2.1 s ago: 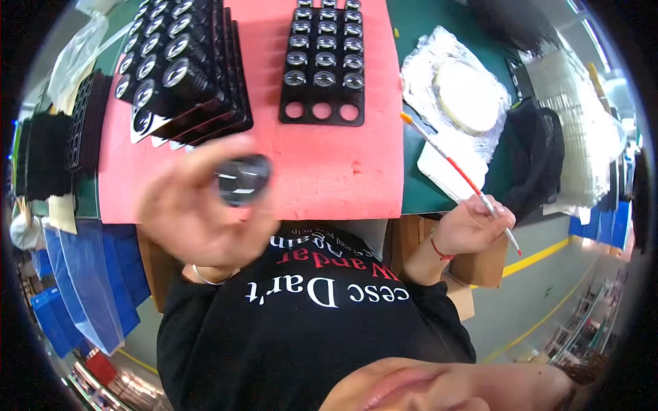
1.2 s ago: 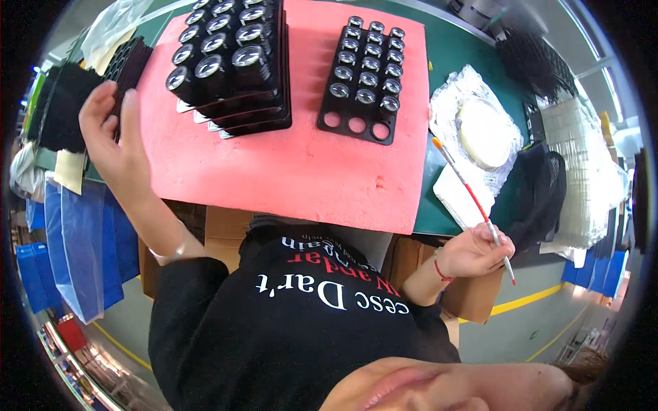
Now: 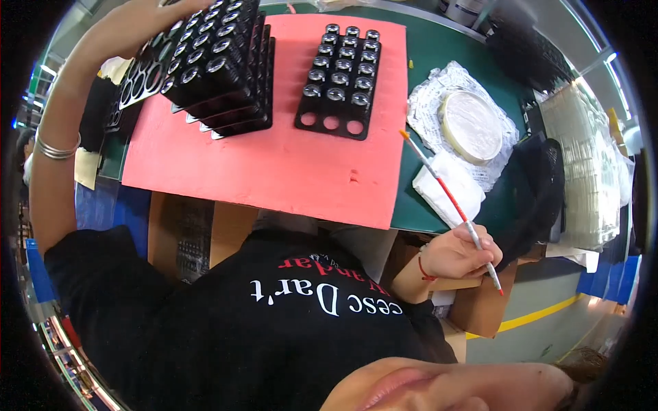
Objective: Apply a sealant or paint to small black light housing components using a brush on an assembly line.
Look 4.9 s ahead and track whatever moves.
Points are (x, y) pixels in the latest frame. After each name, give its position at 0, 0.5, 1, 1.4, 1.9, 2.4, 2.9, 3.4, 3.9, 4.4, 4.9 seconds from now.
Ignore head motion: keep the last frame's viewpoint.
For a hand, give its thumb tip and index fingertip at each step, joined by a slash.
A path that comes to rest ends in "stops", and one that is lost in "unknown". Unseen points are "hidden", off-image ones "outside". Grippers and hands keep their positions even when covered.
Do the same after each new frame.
red and white paintbrush: (453, 202) (447, 208) (448, 209) (451, 210) (447, 207) (450, 207) (453, 208) (480, 210) (524, 196) (522, 202) (439, 198)
black plastic tray with holes: (154, 60) (184, 47) (197, 45) (201, 47) (197, 52) (197, 56) (199, 44) stops
black light housing: (311, 96) (311, 96) (311, 96) (311, 96) (311, 96) (311, 96) (311, 96) (303, 94) (325, 145) (313, 144) (333, 147)
left hand: (186, 5)/outside (237, 3)/outside (233, 3)/outside (239, 5)/outside (245, 3)/outside outside (321, 153)/(318, 113) (320, 140)/(316, 101) (321, 157)/(315, 137) (309, 157)/(316, 129) (324, 160)/(330, 136)
right hand: (495, 257)/(486, 239) (487, 262)/(481, 241) (488, 263)/(480, 241) (490, 262)/(483, 242) (491, 260)/(482, 242) (495, 257)/(484, 240) (497, 256)/(486, 240) (518, 263)/(510, 249) (536, 211)/(532, 204) (548, 224)/(536, 210) (509, 238)/(497, 230)

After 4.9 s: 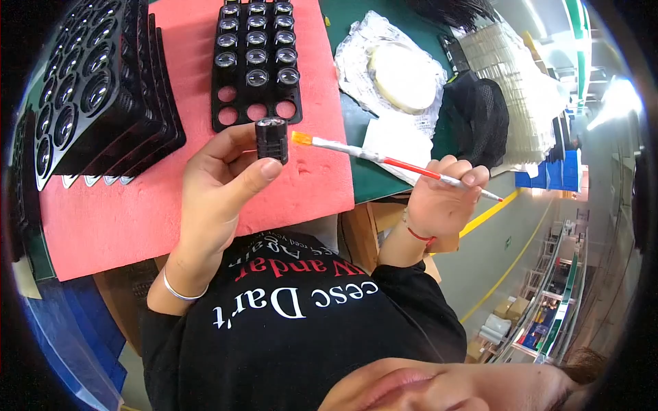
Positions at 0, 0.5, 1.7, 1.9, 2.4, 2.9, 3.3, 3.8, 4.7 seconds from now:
red and white paintbrush: (401, 164) (391, 157) (404, 149) (406, 149) (406, 150) (436, 158) (471, 148) (467, 142) (390, 156)
black light housing: (271, 141) (270, 146) outside outside hidden hidden hidden hidden hidden
black light housing: (257, 82) (257, 82) (257, 82) (257, 82) (257, 82) (257, 82) (254, 83) (267, 138) (272, 133)
right hand: (480, 189)/(468, 184) (466, 177)/(452, 173) (456, 185)/(444, 171) (457, 184)/(445, 171) (455, 187)/(445, 175) (474, 198)/(464, 182) (488, 162)/(479, 154) (501, 170)/(492, 160) (461, 181)/(442, 173)

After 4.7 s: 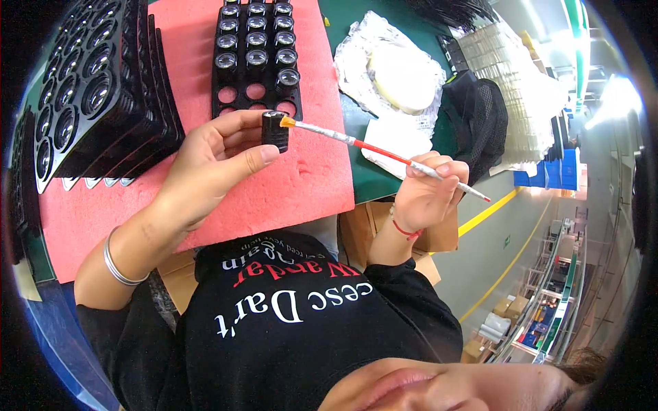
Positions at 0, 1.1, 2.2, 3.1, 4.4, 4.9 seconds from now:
red and white paintbrush: (391, 155) (406, 144) (412, 145) (465, 148) (409, 152) (423, 142)
black light housing: (288, 81) (288, 81) (288, 81) (298, 131) (300, 120) (312, 140)
right hand: (461, 181)/(442, 172) (461, 185)/(448, 169) (461, 185)/(449, 176) (482, 157)/(468, 148) (474, 182)/(457, 172) (478, 183)/(464, 169)

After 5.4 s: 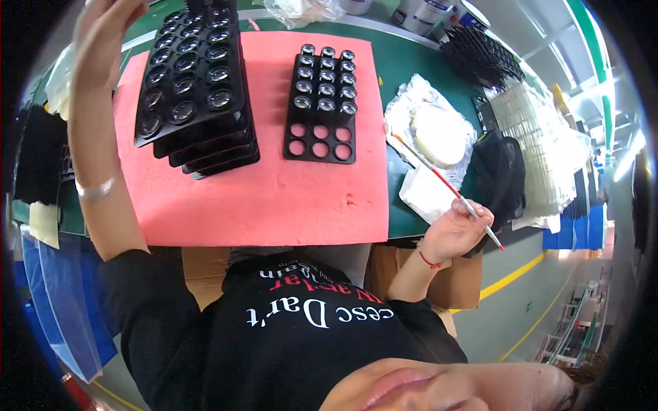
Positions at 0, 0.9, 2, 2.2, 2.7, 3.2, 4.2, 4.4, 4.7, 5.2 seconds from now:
red and white paintbrush: (449, 186) (451, 186) (481, 199) (492, 198) (492, 205) (484, 194) (423, 193) (427, 190) (433, 186) (435, 189)
black light housing: (291, 106) (172, 13) stops
black light housing: (301, 106) (301, 106) (315, 115) (341, 145) (334, 165) (331, 164) (338, 162) (337, 159) (349, 187) (210, 6)
left hand: outside (127, 21)/outside (324, 179)/(328, 119) (335, 192)/(337, 136) (331, 175)/(331, 155) (328, 171)/(330, 152) (331, 170)/(332, 154) (331, 165)/(335, 151) (339, 208)/(344, 174) (208, 2)/outside
right hand: (490, 222)/(481, 211) (492, 219)/(479, 209) (506, 234)/(497, 220) (510, 219)/(501, 209) (505, 213)/(496, 207) (514, 219)/(501, 208) (481, 218)/(465, 213) (482, 215)/(467, 210) (482, 222)/(472, 210) (484, 224)/(469, 209)

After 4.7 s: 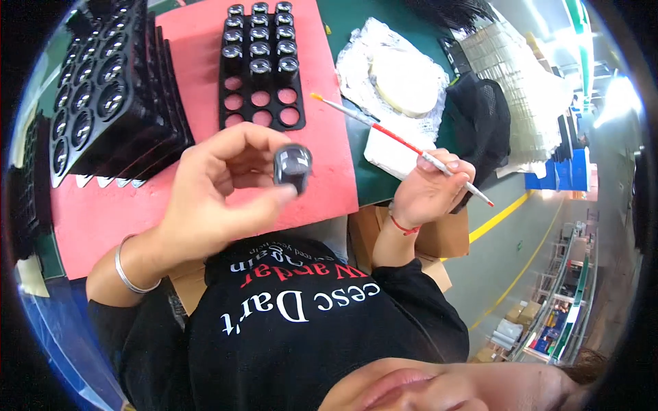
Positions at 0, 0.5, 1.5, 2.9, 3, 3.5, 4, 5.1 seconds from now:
red and white paintbrush: (405, 144) (408, 147) (416, 146) (438, 151) (417, 159) (387, 150) (389, 149) (406, 144)
black light housing: (292, 169) outside hidden hidden hidden hidden hidden hidden
black light housing: (261, 71) (261, 71) (261, 71) (263, 126) (268, 122) (271, 128) (273, 129) (68, 33)
right hand: (468, 182)/(455, 169) (471, 184)/(451, 168) (466, 184)/(452, 167) (501, 185)/(489, 176) (490, 192)/(472, 181) (468, 178)/(445, 165) stops

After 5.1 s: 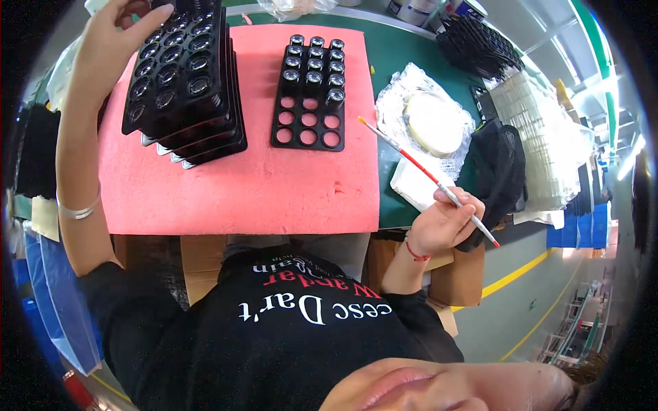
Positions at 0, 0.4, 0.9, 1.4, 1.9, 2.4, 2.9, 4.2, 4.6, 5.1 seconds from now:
red and white paintbrush: (430, 177) (432, 182) (433, 181) (430, 180) (444, 177) (485, 192) (485, 191) (409, 181) (416, 180) (424, 179)
black light housing: (164, 10) (183, 6) (185, 5) (177, 7) outside hidden hidden hidden hidden hidden
black light housing: (335, 100) (335, 100) (335, 100) (335, 100) (335, 100) (341, 98) (320, 164) (317, 148) (320, 150) (147, 9)
left hand: (159, 9)/outside (184, 7)/outside (186, 5)/(172, 9) (174, 11)/(150, 12) (326, 165)/(343, 109) (338, 144)/(355, 104) (315, 177)/(305, 154) (314, 156)/(320, 139) (314, 159)/(322, 143) (141, 39)/(139, 9)
right hand: (477, 210)/(462, 199) (473, 214)/(461, 202) (473, 212)/(461, 199) (471, 213)/(459, 200) (477, 217)/(469, 202) (499, 222)/(494, 209) (493, 194)/(485, 189) (472, 209)/(455, 202) (476, 213)/(460, 202) (477, 216)/(462, 203)

